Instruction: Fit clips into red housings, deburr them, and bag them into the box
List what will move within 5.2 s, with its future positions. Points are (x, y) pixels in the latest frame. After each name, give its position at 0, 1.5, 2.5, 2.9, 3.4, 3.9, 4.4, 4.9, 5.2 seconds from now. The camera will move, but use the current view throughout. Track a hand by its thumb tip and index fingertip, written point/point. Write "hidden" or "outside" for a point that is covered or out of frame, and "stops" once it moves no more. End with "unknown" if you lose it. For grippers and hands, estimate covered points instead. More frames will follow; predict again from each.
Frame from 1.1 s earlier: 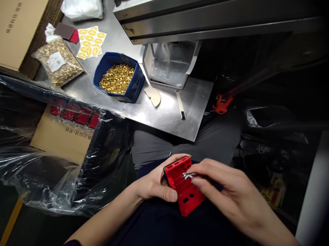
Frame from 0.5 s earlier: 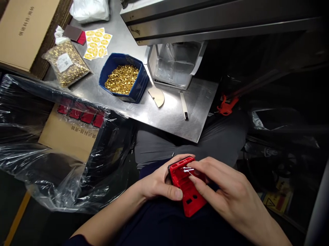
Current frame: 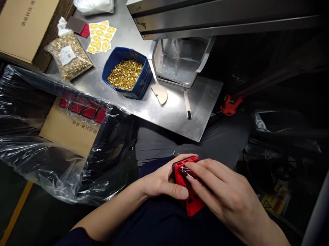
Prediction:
red plastic housing with black trim: (188, 186) (190, 187) (193, 182) (158, 212) (148, 202) (184, 208) (179, 153) (162, 138) (161, 138)
small metal nail clipper: (186, 172) (186, 171) (215, 148) (208, 155) (170, 154) (194, 173) (199, 140) (210, 115) (198, 133)
left hand: (189, 199)/(196, 158) (190, 196)/(197, 159) (200, 229)/(202, 158) (143, 188)/(209, 205) (142, 171)/(190, 226) (184, 166)/(203, 193) (184, 180)/(175, 131) (150, 134)/(159, 130) (147, 131)/(157, 127)
right hand: (194, 180)/(186, 169) (196, 182)/(185, 173) (220, 151)/(216, 146) (216, 162)/(212, 150) (181, 160)/(175, 163) (190, 180)/(193, 183) (196, 139)/(186, 146) (206, 122)/(211, 114) (202, 139)/(200, 132)

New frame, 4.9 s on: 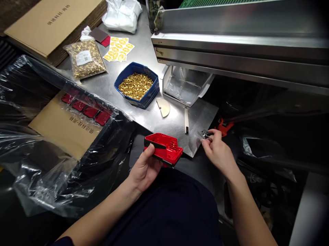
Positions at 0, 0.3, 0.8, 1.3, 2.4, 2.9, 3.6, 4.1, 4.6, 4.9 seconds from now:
red plastic housing with black trim: (163, 149) (163, 149) (162, 151) (162, 154) (164, 155) (164, 166) (172, 155) (165, 181) (152, 185) (145, 185)
small metal nail clipper: (206, 135) (197, 150) (193, 157) (195, 160) (212, 184) (199, 126) (196, 126) stops
beige half-round scraper: (163, 107) (163, 107) (163, 107) (163, 107) (163, 107) (163, 107) (163, 107) (163, 107) (162, 105) (172, 125)
left hand: (154, 144)/(161, 141) (152, 141)/(160, 138) (146, 145)/(160, 139) (143, 149)/(159, 138) (142, 146)/(169, 139) (144, 147)/(180, 144) (180, 176)/(176, 140) (156, 156)/(174, 151) (137, 159)/(159, 161) (137, 156)/(153, 161)
right hand: (203, 140)/(207, 133) (199, 156)/(197, 149) (195, 165)/(194, 156) (198, 169)/(196, 160) (214, 179)/(209, 175) (197, 128)/(200, 123) (182, 152)/(172, 153) (171, 158)/(167, 166) (160, 102)/(163, 101) (165, 130)/(166, 128)

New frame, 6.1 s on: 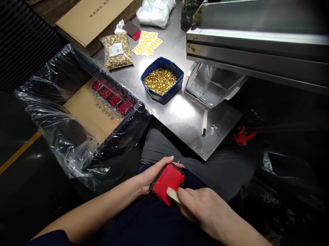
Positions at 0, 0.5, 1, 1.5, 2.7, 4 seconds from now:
beige half-round scraper: (174, 195) (171, 188) (172, 190) (177, 196) (173, 191) (175, 180)
right hand: (179, 202)/(180, 207) (178, 198)/(179, 202) (178, 197)/(177, 201) (178, 194)/(180, 200) (179, 198)/(177, 197) (181, 189)/(183, 195)

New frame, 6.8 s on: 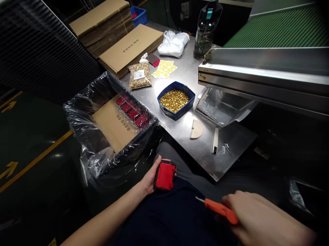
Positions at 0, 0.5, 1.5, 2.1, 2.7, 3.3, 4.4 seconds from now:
red plastic housing with black trim: (165, 176) (163, 176) (152, 171) (191, 168) (198, 169) (196, 159) (203, 149)
orange air blow gun: hidden (201, 199) (203, 223) (266, 157) (254, 159) (260, 155) (263, 157)
left hand: (160, 156)/(169, 161) (158, 157)/(169, 160) (153, 158)/(163, 157) (193, 153)/(201, 160) (202, 155)/(204, 158) (197, 147)/(199, 148) (201, 137)/(201, 135)

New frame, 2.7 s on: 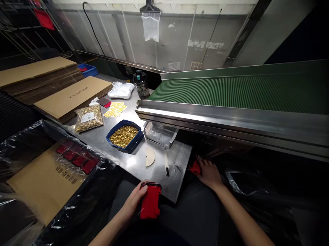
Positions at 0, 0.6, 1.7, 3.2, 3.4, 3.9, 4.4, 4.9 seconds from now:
red plastic housing with black trim: (151, 201) (149, 190) (155, 176) stops
orange air blow gun: (195, 167) (199, 163) (201, 165) stops
small clear plastic bag: hidden hidden hidden (154, 131) (152, 135) (157, 138) (156, 150) (153, 154)
left hand: (148, 185)/(154, 186) (144, 177)/(149, 177) (150, 165)/(151, 162) (155, 129)/(157, 131) (153, 129)/(156, 133) (152, 135)/(155, 134) (149, 152)/(151, 148) (143, 160)/(142, 161)
right hand: (199, 170)/(198, 158) (200, 169)/(203, 162) (199, 174)/(208, 167) (155, 134)/(159, 133) (153, 140)/(157, 133) (160, 139)/(161, 140) (164, 151)/(168, 159) (159, 152)/(162, 157)

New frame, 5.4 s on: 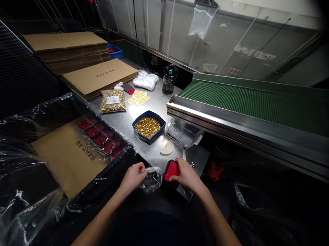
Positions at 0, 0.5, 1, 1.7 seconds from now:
red plastic housing with black trim: (172, 172) (175, 177) (154, 202) (165, 183)
small clear plastic bag: (152, 179) (155, 192) (154, 197) (165, 182)
left hand: (146, 173)/(142, 175) (154, 181)/(150, 193) (156, 181)/(152, 186) (166, 199)/(162, 189)
right hand: (171, 179)/(174, 164) (177, 183)/(182, 172) (156, 213)/(154, 201) (169, 183)/(167, 179)

